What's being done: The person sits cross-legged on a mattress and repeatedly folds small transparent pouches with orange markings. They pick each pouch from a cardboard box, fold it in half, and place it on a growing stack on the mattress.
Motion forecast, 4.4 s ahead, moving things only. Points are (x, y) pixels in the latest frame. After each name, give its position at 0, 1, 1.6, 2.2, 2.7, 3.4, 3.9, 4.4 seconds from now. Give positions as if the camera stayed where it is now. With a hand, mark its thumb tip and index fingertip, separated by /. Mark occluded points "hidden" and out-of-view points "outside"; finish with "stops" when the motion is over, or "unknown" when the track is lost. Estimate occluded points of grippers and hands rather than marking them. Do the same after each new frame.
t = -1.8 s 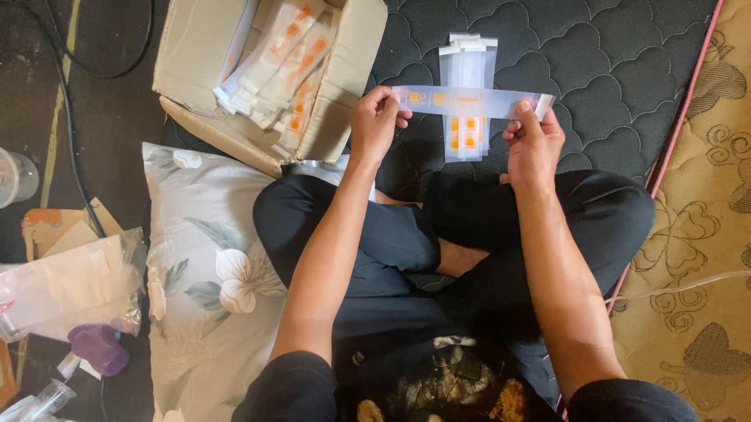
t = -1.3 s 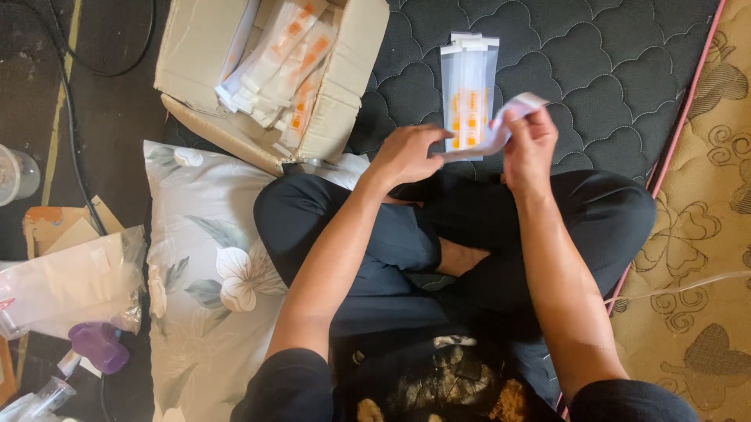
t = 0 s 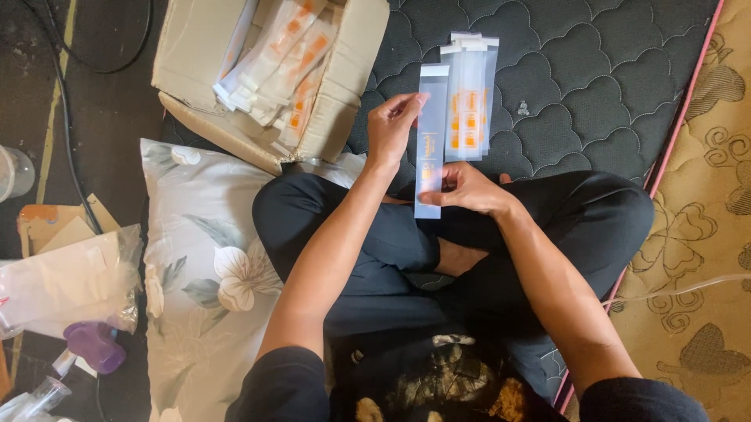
transparent pouch with orange print: (431, 142) (430, 141) (449, 99) (488, 124) (450, 99) (452, 98) (451, 98) (482, 103)
left hand: (425, 97)/(426, 92) (425, 96)/(423, 93) (409, 92)/(406, 91) (446, 124)/(442, 121) (405, 102)/(403, 104) (405, 102)/(405, 101) (404, 100)/(402, 100) (422, 124)/(420, 114)
right hand: (417, 203)/(421, 197) (419, 207)/(420, 202) (486, 124)/(483, 121) (475, 124)/(469, 123) (519, 105)/(516, 103) (521, 106)/(518, 104) (520, 106)/(517, 104) (552, 97)/(548, 96)

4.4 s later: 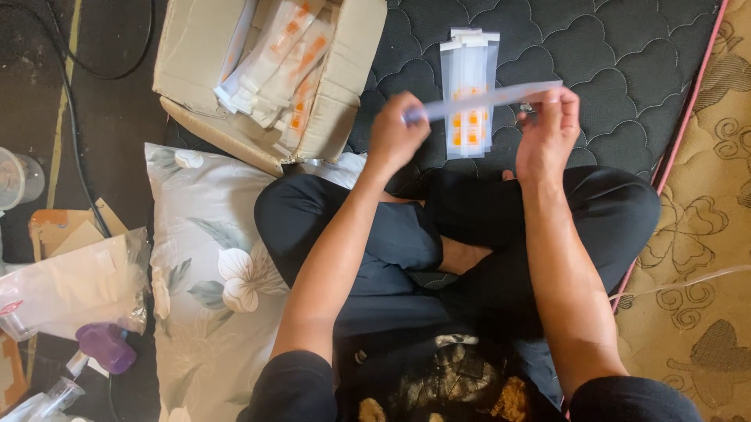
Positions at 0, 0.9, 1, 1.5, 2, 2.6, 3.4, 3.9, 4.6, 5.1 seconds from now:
transparent pouch with orange print: (483, 100) (442, 142) (436, 147) (442, 130) (431, 124) (428, 124) (464, 129) (432, 115) (422, 111) (420, 112)
left hand: (423, 123)/(421, 112) (426, 99)/(424, 99) (418, 96)/(416, 95) (434, 69)/(431, 78) (417, 67)/(419, 72) (412, 67)/(414, 74) (458, 108)/(460, 100) (422, 73)/(422, 76) (411, 66)/(412, 69) (407, 68)/(408, 70)
right hand: (555, 93)/(551, 91) (442, 149)/(446, 136) (436, 159)/(441, 145) (438, 170)/(453, 168) (434, 185)/(434, 185) (434, 183)/(434, 180) (512, 117)/(468, 112) (471, 141)/(437, 151) (444, 168)/(427, 185) (438, 165)/(426, 180)

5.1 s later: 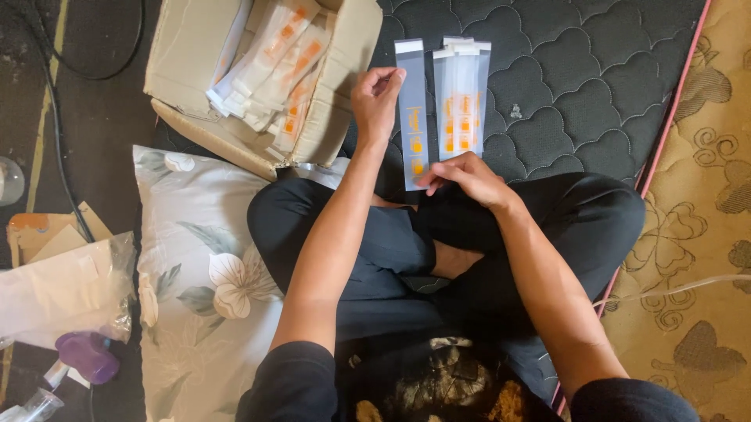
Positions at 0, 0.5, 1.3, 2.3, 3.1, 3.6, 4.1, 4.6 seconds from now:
transparent pouch with orange print: (413, 115) (444, 114) (456, 102) stops
transparent pouch with orange print: hidden hidden hidden hidden (290, 47) (504, 120) (466, 116) (461, 117)
left hand: (401, 71)/(402, 73) (426, 82)/(434, 88) (406, 72)/(407, 81) (257, 79)/(251, 60) (280, 61)/(280, 51) (430, 129)/(432, 132) (405, 103)/(402, 94) (400, 100)/(396, 94)
right hand: (431, 167)/(419, 182) (440, 155)/(443, 171) (428, 144)/(434, 127) (303, 109)/(313, 110) (257, 40)/(272, 61) (491, 111)/(487, 104) (516, 117)/(510, 122) (515, 118)/(510, 119)

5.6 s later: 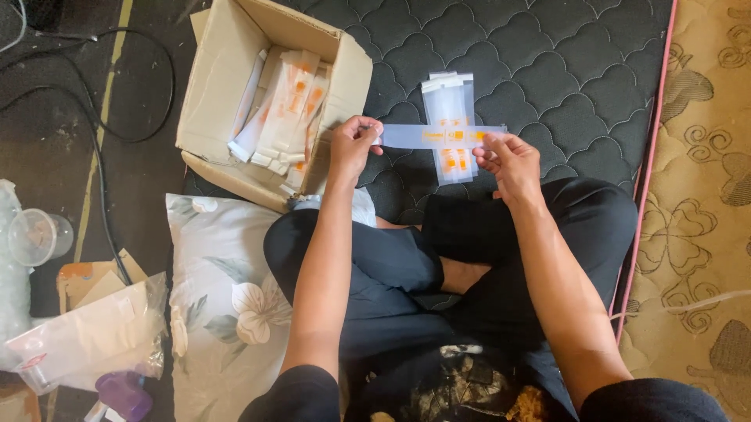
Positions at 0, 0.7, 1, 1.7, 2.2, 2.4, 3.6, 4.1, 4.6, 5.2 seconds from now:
transparent pouch with orange print: (440, 137) (458, 156) (448, 165) (426, 163) (421, 164) (421, 165) (470, 131) (496, 157) (480, 138) (462, 133)
left hand: (380, 129)/(380, 124) (434, 156)/(435, 145) (439, 149)/(439, 149) (418, 113)/(419, 111) (412, 113)/(413, 113) (411, 113)/(412, 113) (409, 134)/(409, 130) (447, 157)/(449, 159) (408, 158)/(409, 164) (397, 146)/(400, 141)
right hand: (491, 135)/(490, 137) (467, 148)/(469, 142) (447, 163)/(453, 147) (424, 202)/(421, 180) (422, 203)/(418, 186) (422, 204)/(419, 188) (512, 127)/(509, 132) (459, 150)/(461, 158) (486, 137)/(486, 137) (497, 132)/(496, 135)

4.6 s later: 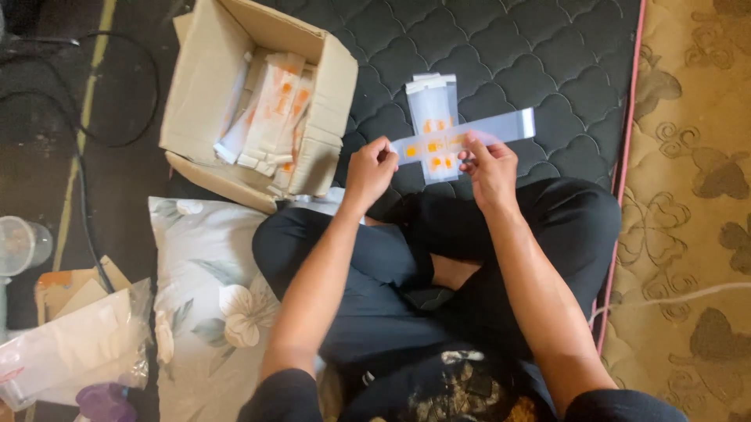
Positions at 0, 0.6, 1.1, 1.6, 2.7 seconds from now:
transparent pouch with orange print: (462, 137) (446, 134) (443, 137) (440, 140) (422, 169)
left hand: (394, 158)/(395, 165) (382, 147)/(386, 143) (380, 149)/(383, 146) (378, 150)/(381, 147) (409, 132)/(409, 133)
right hand: (469, 136)/(468, 137) (478, 132)/(478, 135) (476, 135)/(474, 137) (477, 135)/(472, 139) (421, 177)/(422, 171)

